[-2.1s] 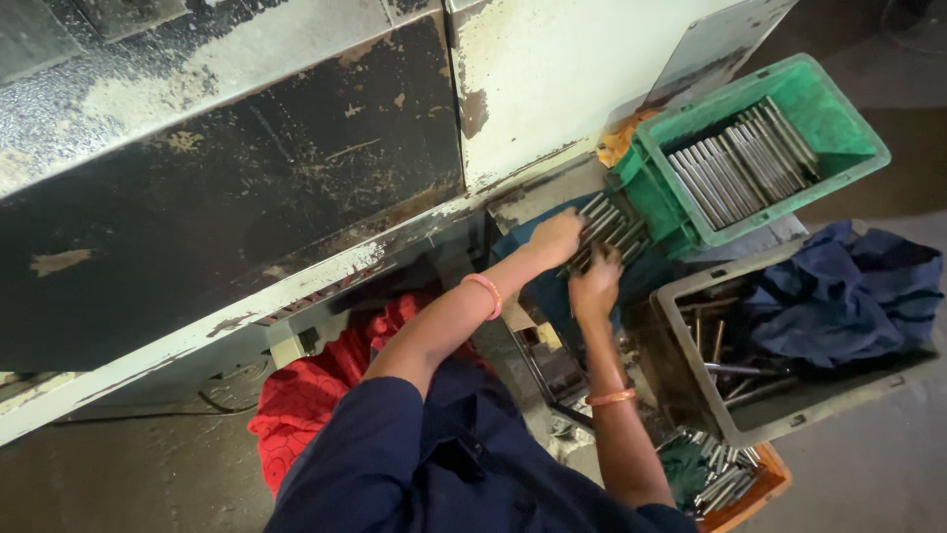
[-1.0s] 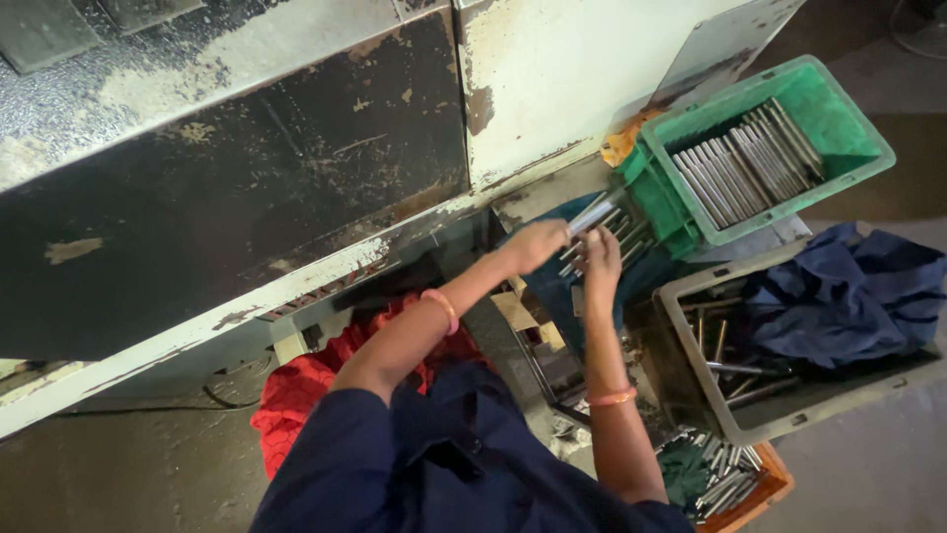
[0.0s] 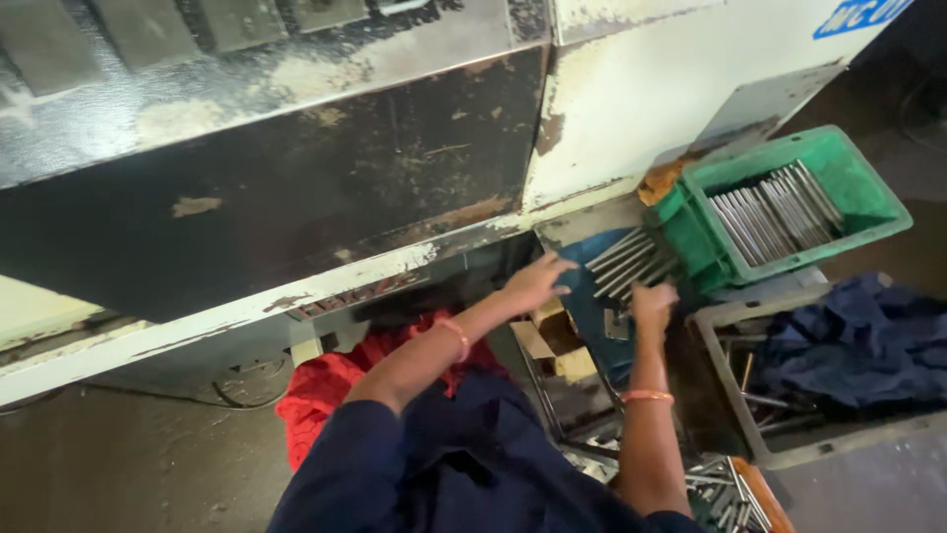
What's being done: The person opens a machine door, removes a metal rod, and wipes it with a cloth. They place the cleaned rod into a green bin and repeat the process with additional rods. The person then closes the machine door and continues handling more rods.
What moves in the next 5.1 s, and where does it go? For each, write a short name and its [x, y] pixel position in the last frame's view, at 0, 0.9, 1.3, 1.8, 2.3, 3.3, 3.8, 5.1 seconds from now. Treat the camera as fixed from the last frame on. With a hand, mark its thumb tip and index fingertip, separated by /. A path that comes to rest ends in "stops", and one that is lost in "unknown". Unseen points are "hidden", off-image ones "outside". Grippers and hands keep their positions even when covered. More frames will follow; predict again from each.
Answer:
dull steel rod: [651, 284] [451, 229] [368, 181] outside outside outside outside outside
left hand: [572, 290]/[581, 261] [439, 284]/[452, 267] [350, 249]/[363, 244] outside outside outside outside outside
right hand: [630, 269]/[653, 275] [456, 247]/[450, 233] [367, 189]/[354, 189] outside outside outside outside outside

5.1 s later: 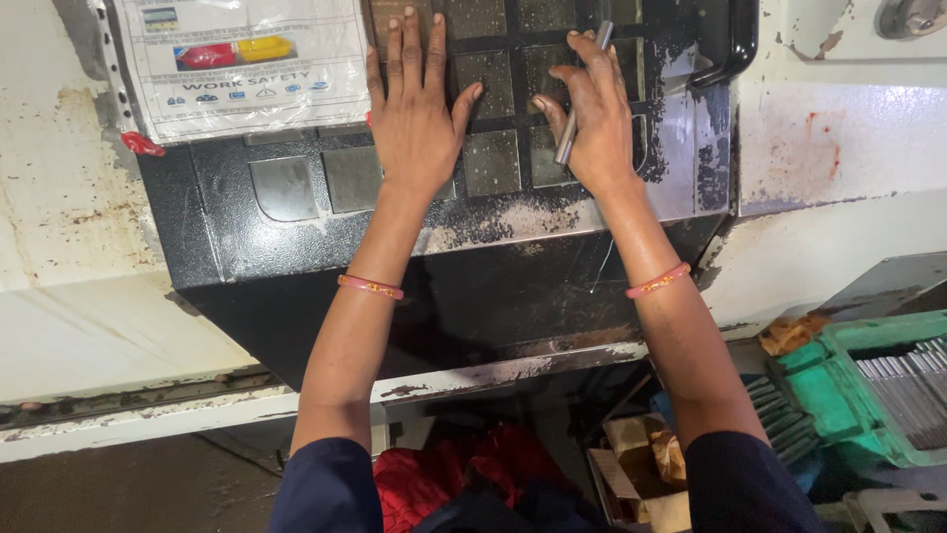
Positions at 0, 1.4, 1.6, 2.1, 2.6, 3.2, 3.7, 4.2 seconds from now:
left hand: [481, 84]/[435, 15] [470, 90]/[434, 20] [471, 87]/[435, 20] [479, 88]/[435, 23] [473, 87]/[434, 21] [463, 90]/[432, 24] stops

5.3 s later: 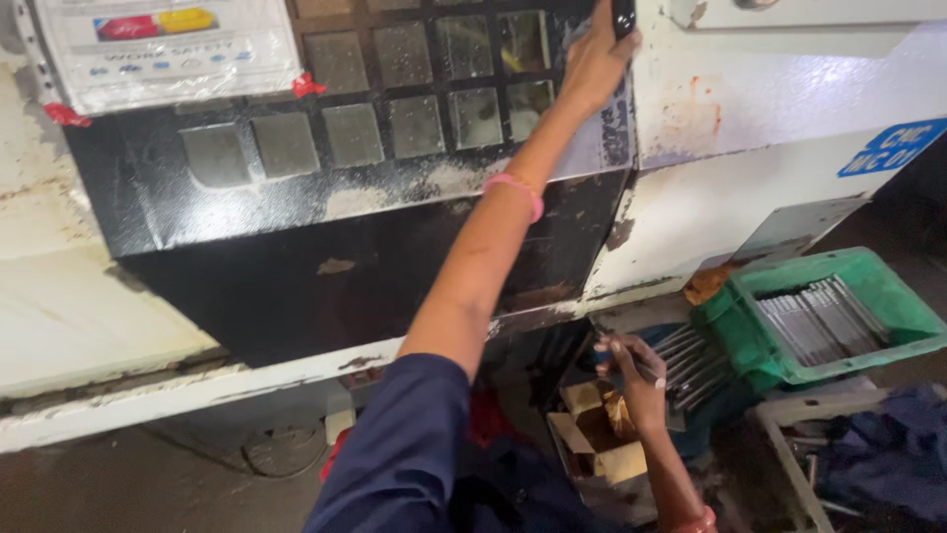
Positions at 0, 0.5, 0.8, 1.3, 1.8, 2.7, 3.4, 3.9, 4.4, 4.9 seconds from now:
black sliding machine door: [377, 185] [267, 200] [185, 210] [6, 234] outside outside outside outside [40, 170] [99, 173]
dull steel rod: [642, 369] [644, 405] [598, 388] [480, 283] [349, 102] [336, 52] [332, 27] [325, 36] [311, 37] [309, 37]
shiny machined steel rod: hidden hidden hidden hidden [281, 13] [312, 25] [307, 35] [304, 41] [310, 38] [309, 47]
right hand: [619, 343]/[608, 341] [624, 385]/[609, 388] [578, 377]/[568, 374] [475, 265]/[453, 284] [326, 89]/[314, 103] [321, 14]/[312, 18] [350, 5]/[325, 28] [345, 4]/[319, 22] [286, 33]/[321, 13] [277, 59]/[304, 17]

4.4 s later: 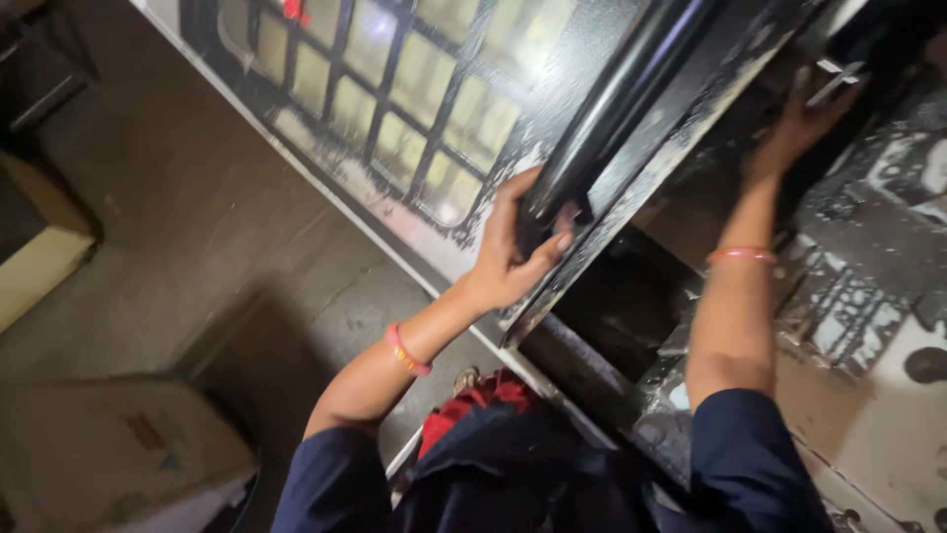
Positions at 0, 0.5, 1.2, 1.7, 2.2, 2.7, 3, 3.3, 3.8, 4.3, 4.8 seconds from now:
black sliding machine door: [444, 126] [477, 160] [405, 110] [402, 87] [396, 88] [383, 101] [395, 151] [421, 211] [476, 260] [562, 354] [606, 391]
shiny machined steel rod: [832, 86] [815, 100] [818, 95] [821, 92] [820, 96] [820, 142] [931, 347] outside hidden hidden outside
left hand: [568, 237]/[550, 172] [569, 238]/[551, 174] [543, 247]/[521, 185] [535, 242]/[510, 177] [533, 263]/[516, 192] [566, 262]/[544, 175] [606, 273]/[581, 181] [696, 340]/[691, 245] outside outside outside
right hand: [810, 54]/[896, 45] [760, 78]/[863, 38] [743, 84]/[884, 55] [745, 86]/[878, 63] [740, 95]/[873, 67] [763, 123]/[835, 91] [870, 279]/[878, 284] outside unknown

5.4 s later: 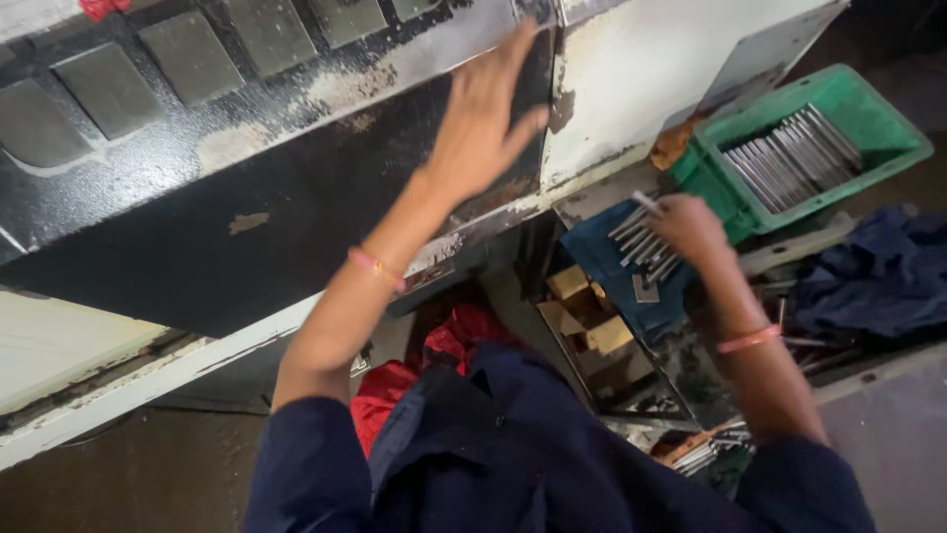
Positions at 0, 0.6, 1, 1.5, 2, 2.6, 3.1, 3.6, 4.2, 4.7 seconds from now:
shiny machined steel rod: [656, 209] [639, 292] [636, 290] [630, 274] [450, 235] [413, 241] [449, 242] [591, 254] [760, 257] [825, 160]
small flat metal gauge plate: [645, 289] [624, 286] [612, 284] [597, 282] [406, 261] [365, 276] [408, 266] [465, 244] [596, 255] [621, 207]
left hand: [549, 117]/[520, 27] [452, 268]/[418, 222] [443, 281]/[414, 244] [463, 260]/[483, 254] [391, 229]/[443, 216] [356, 232]/[413, 218] [398, 222]/[448, 225] [439, 198]/[487, 218] [593, 210]/[607, 230] [620, 189]/[608, 184]
right hand: [642, 217]/[654, 213] [630, 295]/[647, 281] [621, 300]/[640, 293] [610, 269]/[616, 281] [440, 243]/[435, 238] [415, 252]/[416, 241] [453, 253]/[456, 238] [584, 228]/[593, 252] [746, 277]/[740, 263] [826, 159]/[831, 148]

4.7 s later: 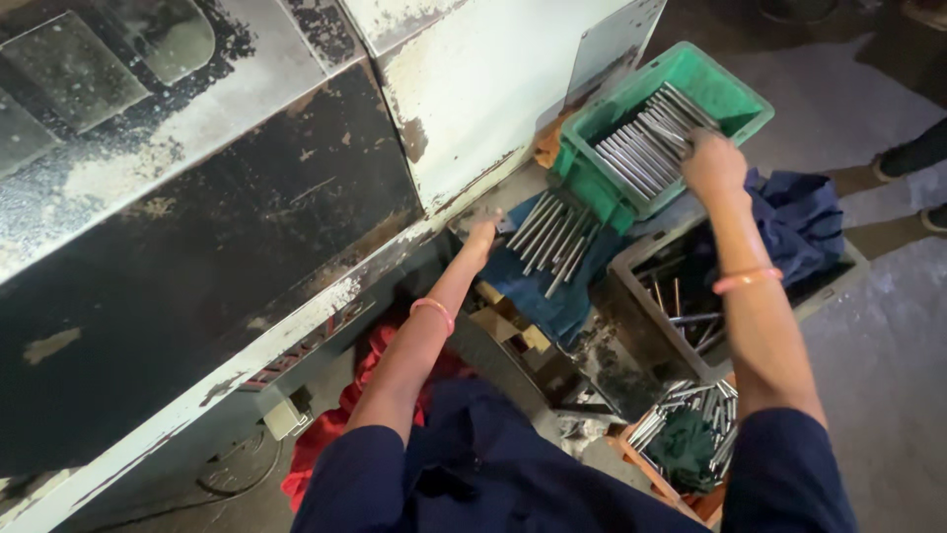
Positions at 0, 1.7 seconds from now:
left hand: [506, 198]/[496, 192] outside
right hand: [681, 138]/[683, 127] outside

